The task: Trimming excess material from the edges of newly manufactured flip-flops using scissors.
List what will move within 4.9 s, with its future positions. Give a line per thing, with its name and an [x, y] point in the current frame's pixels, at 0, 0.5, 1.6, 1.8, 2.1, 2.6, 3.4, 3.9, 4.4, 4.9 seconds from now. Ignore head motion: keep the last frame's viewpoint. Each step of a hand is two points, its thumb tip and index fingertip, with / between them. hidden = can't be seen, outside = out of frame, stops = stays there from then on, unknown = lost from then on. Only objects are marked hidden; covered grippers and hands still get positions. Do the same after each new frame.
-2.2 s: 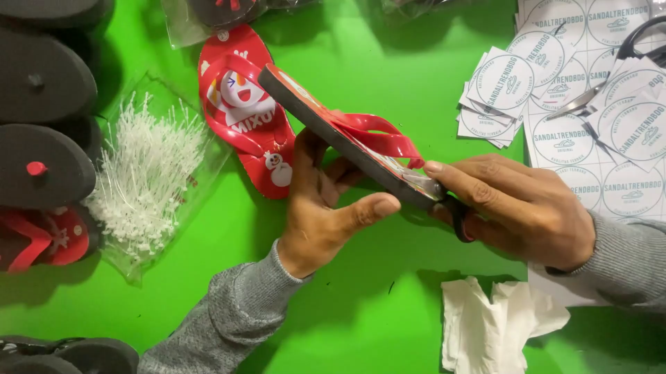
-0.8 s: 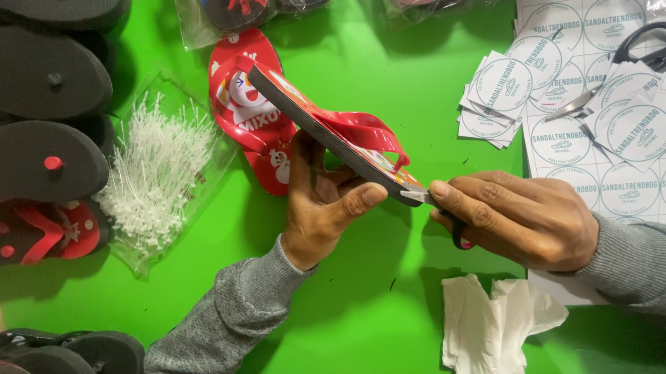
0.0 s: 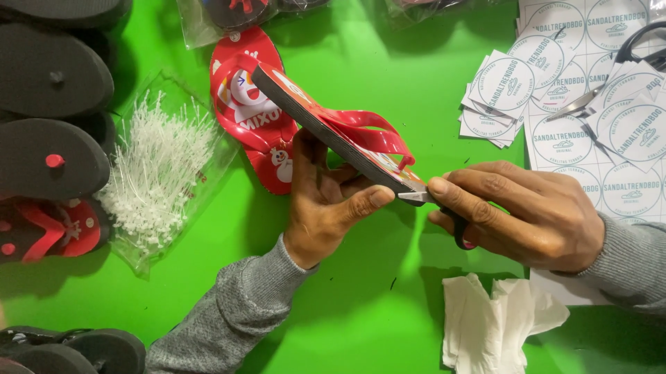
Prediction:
red printed flip-flop with black sole: [338, 136] [338, 136] [341, 140] [340, 140] [342, 142] [347, 145] [350, 149] [347, 147] [362, 162] [399, 196]
scissors with black and pink handles: [443, 207] [444, 207] [445, 211] [446, 209] [446, 213] [449, 215] [449, 216] [448, 215] [477, 193] [481, 214]
left hand: [384, 193]/[327, 116] [396, 198]/[338, 127] [403, 203]/[343, 136] [402, 202]/[342, 135] [407, 209]/[340, 130] [413, 216]/[339, 128] [419, 223]/[346, 128] [414, 215]/[347, 127] [361, 228]/[357, 142] [379, 287]/[403, 173]
right hand: [436, 218]/[436, 185] [438, 219]/[436, 183] [435, 222]/[434, 186] [447, 223]/[438, 189] [441, 222]/[436, 188] [448, 224]/[437, 189] [449, 217]/[437, 191] [456, 213]/[435, 189] [475, 241]/[464, 183] [486, 252]/[457, 203]

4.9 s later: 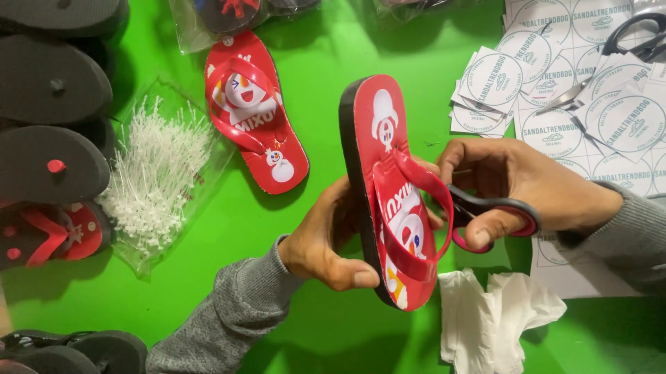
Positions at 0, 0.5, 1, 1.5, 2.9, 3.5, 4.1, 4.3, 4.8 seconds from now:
red printed flip-flop with black sole: [389, 191] [350, 151] [380, 168] [387, 184] [325, 123] [327, 126] [328, 128] [330, 129] [336, 133]
scissors with black and pink handles: [468, 206] [427, 158] [427, 158] hidden [426, 198] [427, 196] [428, 199] [428, 203] [429, 209]
left hand: [371, 280]/[394, 169] [369, 227]/[354, 139] [414, 248]/[395, 152] [427, 274]/[405, 156] [360, 175]/[317, 110] [386, 192]/[327, 116] [394, 200]/[338, 127] [397, 202]/[344, 131] [403, 214]/[352, 132]
right hand: [474, 244]/[448, 197] [499, 142]/[520, 117] [440, 187]/[433, 164] [432, 183]/[432, 144] [437, 218]/[427, 176] [429, 221]/[431, 176] [430, 227]/[429, 181] [428, 228]/[431, 182] [429, 234]/[431, 187]

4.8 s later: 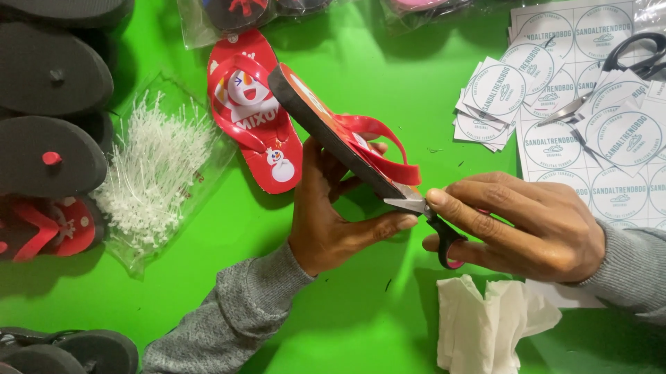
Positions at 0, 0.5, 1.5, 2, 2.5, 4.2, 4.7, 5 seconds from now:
red printed flip-flop with black sole: [343, 138] [347, 138] [361, 146] [360, 148] [361, 149] [425, 143] [375, 162] [357, 183]
scissors with black and pink handles: [434, 217] [435, 215] [438, 220] [438, 219] [440, 222] [560, 90] [503, 137] [476, 154]
left hand: [408, 221]/[359, 137] [413, 224]/[363, 140] [422, 233]/[367, 135] [423, 232]/[365, 134] [427, 231]/[370, 139] [308, 176]/[346, 138] [400, 218]/[374, 123] [408, 232]/[403, 146]
right hand: [432, 243]/[437, 196] [437, 243]/[440, 196] [440, 249]/[445, 197] [443, 251]/[448, 200] [438, 247]/[445, 200] [518, 127]/[562, 23] [481, 161]/[481, 88] [464, 185]/[454, 114]

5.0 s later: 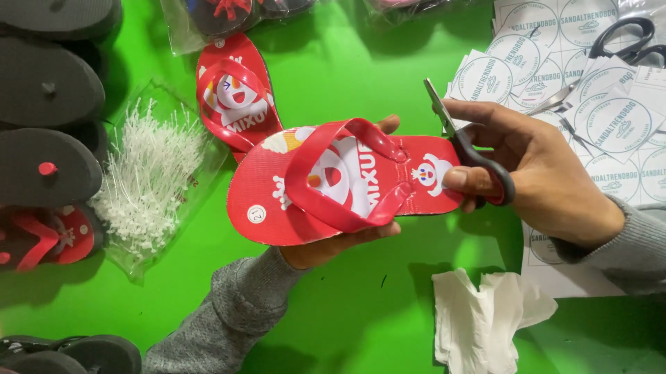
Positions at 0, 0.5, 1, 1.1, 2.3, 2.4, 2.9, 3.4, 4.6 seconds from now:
red printed flip-flop with black sole: [346, 182] [287, 133] [300, 126] [303, 131] [304, 135] [304, 134] [320, 138] [325, 136] [328, 134]
scissors with black and pink handles: [463, 148] [432, 192] [431, 204] [431, 204] [428, 212] [429, 211] [429, 210] [430, 213] [427, 218]
left hand: [394, 228]/[388, 143] [343, 177]/[312, 124] [355, 182]/[330, 130] [361, 184]/[336, 133] [310, 172]/[311, 114] [315, 177]/[311, 117] [322, 180]/[327, 127] [330, 184]/[338, 143] [348, 188]/[354, 147]
right hand: [452, 179]/[441, 109] [443, 218]/[429, 174] [441, 229]/[428, 187] [440, 225]/[427, 186] [432, 226]/[424, 199] [434, 223]/[424, 197] [433, 220]/[424, 197] [430, 222]/[423, 199] [425, 232]/[419, 205]

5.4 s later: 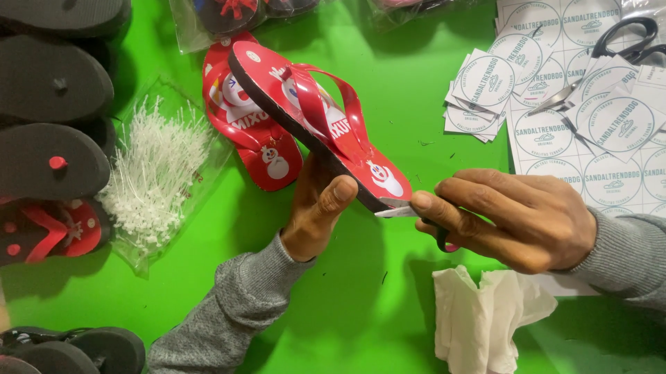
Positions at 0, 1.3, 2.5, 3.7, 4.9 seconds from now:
red printed flip-flop with black sole: [322, 125] [312, 124] [311, 123] [301, 128] [318, 173]
scissors with black and pink handles: [429, 213] [429, 211] [430, 208] [439, 208] [454, 204]
left hand: [355, 184]/[348, 148] [364, 189]/[347, 148] [366, 187]/[347, 151] [363, 191]/[330, 143] [354, 236]/[376, 155]
right hand: [424, 228]/[419, 199] [420, 230]/[416, 199] [426, 229]/[429, 189] [425, 242]/[436, 186] [460, 215]/[422, 194]

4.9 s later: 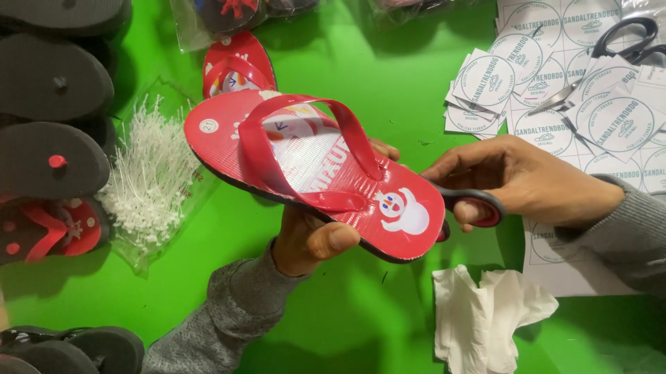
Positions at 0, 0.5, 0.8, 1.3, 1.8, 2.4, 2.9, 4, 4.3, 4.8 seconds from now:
red printed flip-flop with black sole: [317, 171] [293, 154] [310, 170] [336, 195] [289, 145] [341, 150] [347, 147] [351, 138] [380, 124] [374, 146]
scissors with black and pink handles: [453, 203] [371, 204] [371, 204] [411, 203] [453, 202] [442, 221] [441, 220] [452, 209] [473, 179] [468, 190]
left hand: [353, 234]/[375, 153] [356, 191]/[331, 146] [384, 197]/[384, 170] [405, 240]/[413, 219] [299, 171]/[308, 118] [345, 207]/[386, 149] [341, 196]/[394, 145] [336, 194]/[384, 151] [413, 195]/[357, 172] [437, 188]/[402, 118]
right hand: [458, 214]/[421, 193] [464, 206]/[467, 183] [412, 236]/[425, 191] [420, 230]/[431, 167] [440, 196]/[455, 173] [441, 231]/[424, 185] [446, 235]/[423, 183] [451, 230]/[432, 177] [425, 202]/[460, 145] [430, 229]/[451, 159]

